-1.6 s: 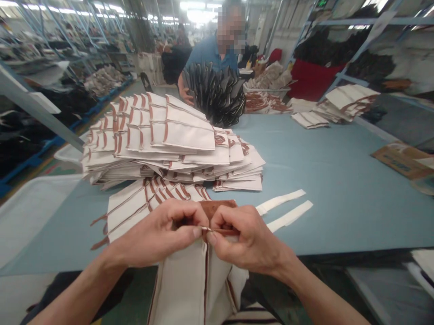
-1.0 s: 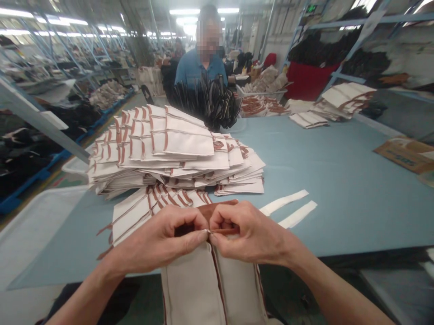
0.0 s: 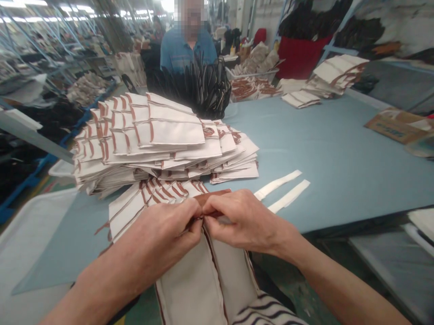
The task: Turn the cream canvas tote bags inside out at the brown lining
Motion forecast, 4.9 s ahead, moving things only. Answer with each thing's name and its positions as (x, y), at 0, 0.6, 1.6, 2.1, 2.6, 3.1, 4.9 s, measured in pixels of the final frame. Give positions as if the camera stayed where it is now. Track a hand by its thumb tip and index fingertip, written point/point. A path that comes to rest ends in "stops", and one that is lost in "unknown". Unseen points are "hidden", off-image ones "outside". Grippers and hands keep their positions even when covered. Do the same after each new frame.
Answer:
cream canvas tote bag with brown lining: (205, 269) (207, 264) (204, 256) (208, 253) (204, 250) (207, 237) (226, 219)
left hand: (190, 221)/(194, 229) (190, 223)/(198, 228) (191, 226)/(194, 236) (202, 224)/(203, 237) (204, 238)/(197, 259) (204, 230)/(195, 252) unknown
right hand: (212, 218)/(209, 224) (212, 223)/(211, 228) (213, 221)/(207, 238) (195, 237)/(222, 235) (217, 259)/(239, 246) (229, 244)/(246, 252) (229, 260)/(245, 258)

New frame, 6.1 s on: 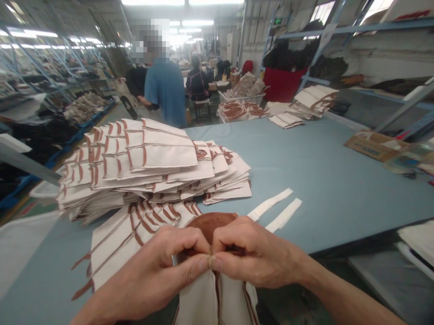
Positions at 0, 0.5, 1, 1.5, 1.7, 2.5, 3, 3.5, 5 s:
cream canvas tote bag with brown lining: (216, 284) (220, 266) (207, 258) (206, 241) (210, 240) (235, 279) (203, 288) (229, 320) outside
left hand: (212, 257)/(195, 276) (185, 217)/(180, 248) (207, 242)/(193, 245) (190, 227)/(184, 233) (192, 222)/(186, 236) (207, 240)/(211, 257) (199, 261)/(201, 284) (194, 266)/(194, 291) (186, 304)/outside
right hand: (208, 263)/(239, 265) (245, 225)/(256, 238) (231, 210)/(239, 222) (221, 197)/(228, 207) (222, 195)/(228, 204) (206, 225)/(209, 233) (203, 256)/(208, 270) (201, 259)/(205, 271) (198, 299)/(204, 306)

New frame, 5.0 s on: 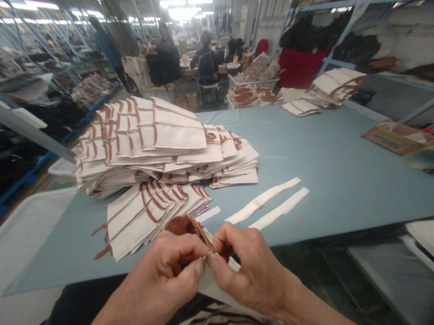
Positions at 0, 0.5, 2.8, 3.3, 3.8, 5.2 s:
cream canvas tote bag with brown lining: (214, 275) (224, 283) (195, 273) (187, 268) (180, 264) (222, 218)
short flat white strip: (205, 216) (205, 216) (205, 216) (205, 216) (196, 220) (225, 176)
right hand: (213, 254)/(218, 260) (208, 250)/(221, 262) (199, 280)/(207, 290) (206, 230)/(209, 238) (214, 214)/(214, 208) (229, 197)/(221, 196)

